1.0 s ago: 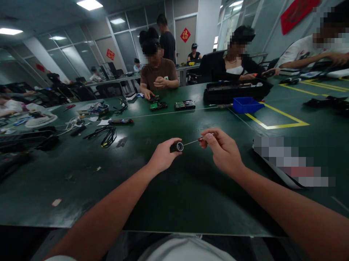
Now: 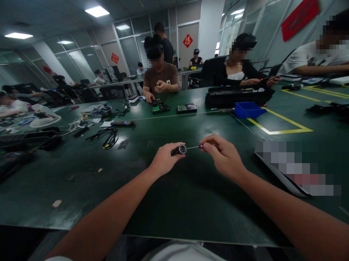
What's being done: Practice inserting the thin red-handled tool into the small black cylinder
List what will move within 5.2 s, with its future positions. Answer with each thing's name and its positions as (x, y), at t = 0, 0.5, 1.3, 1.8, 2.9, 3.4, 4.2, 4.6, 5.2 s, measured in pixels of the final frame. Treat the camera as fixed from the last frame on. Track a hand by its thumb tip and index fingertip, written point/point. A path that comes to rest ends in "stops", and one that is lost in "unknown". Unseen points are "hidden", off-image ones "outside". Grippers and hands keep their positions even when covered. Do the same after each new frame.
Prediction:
right hand: (204, 142)/(200, 145) (205, 140)/(199, 143) (206, 136)/(203, 139) (209, 133)/(206, 137) (203, 139)/(202, 142) (206, 136)/(204, 138) (205, 135)/(202, 139) (203, 139)/(200, 144) (209, 132)/(208, 138)

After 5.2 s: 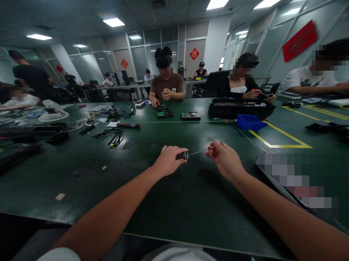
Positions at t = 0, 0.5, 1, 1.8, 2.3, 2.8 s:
small black cylinder with silver rim: (183, 155) (183, 155) (183, 156) (181, 153) (181, 152) (167, 145)
left hand: (186, 159)/(188, 150) (186, 161)/(189, 150) (186, 161)/(188, 151) (184, 154)/(183, 150) (185, 153)/(183, 153) (171, 139)/(173, 140)

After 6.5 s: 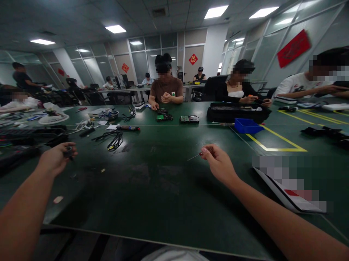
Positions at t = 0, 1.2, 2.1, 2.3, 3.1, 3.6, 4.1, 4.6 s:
small black cylinder with silver rim: (69, 152) (182, 159) (182, 157) (181, 157) (181, 157) (181, 156) (183, 156) (183, 158)
left hand: (72, 151)/(74, 146) (183, 164)/(189, 156) (185, 163)/(188, 153) stops
right hand: (202, 148)/(200, 151) (204, 148)/(202, 150) (205, 146)/(204, 149) (202, 150)/(205, 157) (202, 154)/(199, 156) (202, 152)/(201, 154) (208, 146)/(206, 149) (208, 145)/(206, 148)

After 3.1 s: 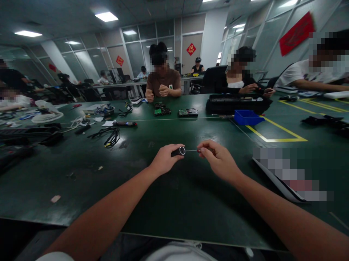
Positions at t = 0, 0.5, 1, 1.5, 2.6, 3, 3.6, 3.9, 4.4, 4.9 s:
right hand: (201, 147)/(197, 149) (200, 145)/(200, 148) (207, 138)/(205, 142) (207, 137)/(205, 141) (202, 143)/(201, 145) (205, 143)/(201, 144) (208, 136)/(205, 142) (208, 136)/(206, 141) (205, 139)/(202, 143) (205, 140)/(201, 144)

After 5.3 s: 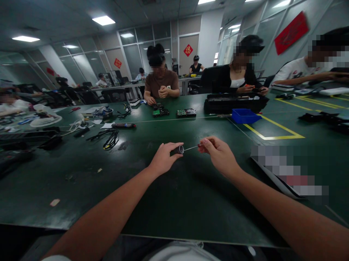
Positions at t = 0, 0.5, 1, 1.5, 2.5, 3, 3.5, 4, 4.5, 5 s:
small black cylinder with silver rim: (178, 150) (178, 150) (179, 152) (179, 153) (189, 161) (156, 140) (121, 148) (83, 157) (41, 167) (43, 165)
left hand: (181, 155)/(184, 144) (181, 155)/(184, 145) (182, 157)/(184, 146) (182, 157)/(185, 147) (194, 165)/(191, 160) (157, 134)/(160, 133) unknown
right hand: (202, 140)/(199, 144) (201, 140)/(199, 144) (205, 139)/(202, 144) (204, 140)/(202, 144) (208, 136)/(205, 140) (209, 136)/(205, 140) (207, 137)/(204, 141) stops

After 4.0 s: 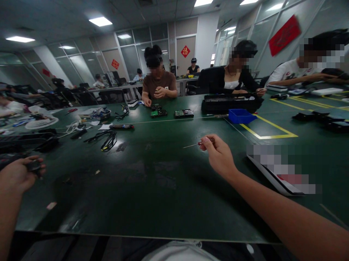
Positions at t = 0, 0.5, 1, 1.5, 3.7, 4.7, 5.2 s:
small black cylinder with silver rim: (80, 159) (36, 170) (38, 169) hidden (51, 161) (173, 153) (175, 153)
right hand: (203, 138)/(200, 142) (203, 138)/(199, 142) (202, 138)/(199, 143) (202, 138)/(199, 143) (202, 138)/(199, 142) (200, 140)/(198, 143) (197, 143)/(195, 145)

